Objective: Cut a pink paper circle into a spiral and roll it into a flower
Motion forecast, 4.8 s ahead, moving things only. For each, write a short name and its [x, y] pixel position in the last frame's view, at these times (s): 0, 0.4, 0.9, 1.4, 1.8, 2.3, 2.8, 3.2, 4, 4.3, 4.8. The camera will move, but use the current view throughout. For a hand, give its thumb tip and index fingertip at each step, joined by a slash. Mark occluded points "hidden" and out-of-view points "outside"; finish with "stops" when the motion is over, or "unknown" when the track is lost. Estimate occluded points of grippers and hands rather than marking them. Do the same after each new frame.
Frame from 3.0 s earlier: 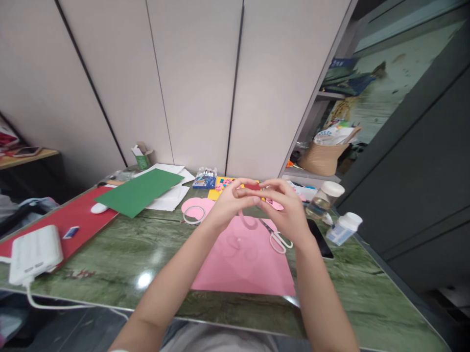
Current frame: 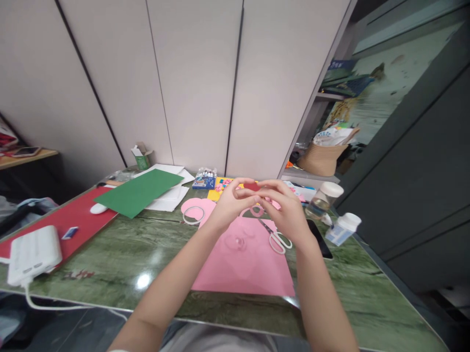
right hand: [262, 199]/[253, 197] [261, 201]/[265, 204] [260, 199]/[258, 197] [261, 196]/[250, 192] [258, 198]/[259, 198] [258, 198]/[258, 197] [259, 197]/[250, 195] [258, 201]/[260, 204] [257, 200]/[250, 199] [258, 201]/[261, 205] [260, 201]/[259, 200]

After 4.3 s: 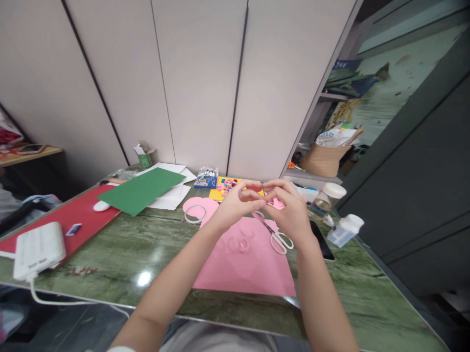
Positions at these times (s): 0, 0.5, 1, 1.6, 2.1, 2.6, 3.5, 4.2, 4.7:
right hand: [261, 201]/[264, 205] [262, 201]/[262, 200] [263, 198]/[256, 194] [261, 201]/[265, 201] [263, 198]/[253, 193] [263, 202]/[266, 205] [262, 198]/[258, 198] stops

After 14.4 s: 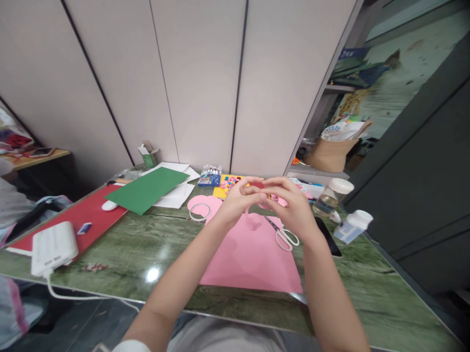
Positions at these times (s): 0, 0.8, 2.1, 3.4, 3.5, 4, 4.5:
pink paper spiral strip: [253, 213] [253, 212] [266, 210] [264, 215] [263, 217] [259, 221] [264, 209]
left hand: [268, 197]/[263, 183] [268, 200]/[264, 184] [269, 196]/[265, 184] [273, 201]/[268, 185] [270, 200]/[265, 184] [265, 214]/[267, 194] [273, 202]/[271, 187]
right hand: [265, 198]/[258, 194] [266, 201]/[258, 195] [268, 197]/[260, 194] [264, 198]/[269, 201] [264, 199]/[266, 198] [263, 212]/[253, 211] [265, 200]/[268, 201]

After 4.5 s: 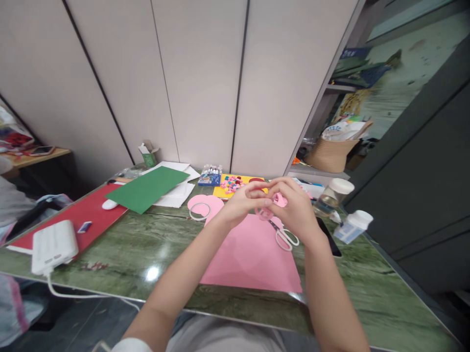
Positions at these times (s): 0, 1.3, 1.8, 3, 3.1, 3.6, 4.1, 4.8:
pink paper spiral strip: [264, 209] [256, 209] [253, 215] [266, 207] [267, 206] [263, 206] [267, 201] [262, 209]
left hand: [273, 202]/[272, 187] [268, 199]/[264, 183] [268, 203]/[266, 186] [269, 197]/[266, 182] [269, 198]/[267, 183] [266, 200]/[265, 183] [263, 196]/[265, 180] [268, 203]/[266, 185]
right hand: [266, 200]/[268, 200] [267, 199]/[262, 195] [264, 203]/[260, 201] [265, 196]/[266, 196] [264, 198]/[268, 197] [266, 202]/[257, 197] [267, 197]/[264, 195] [264, 203]/[261, 199]

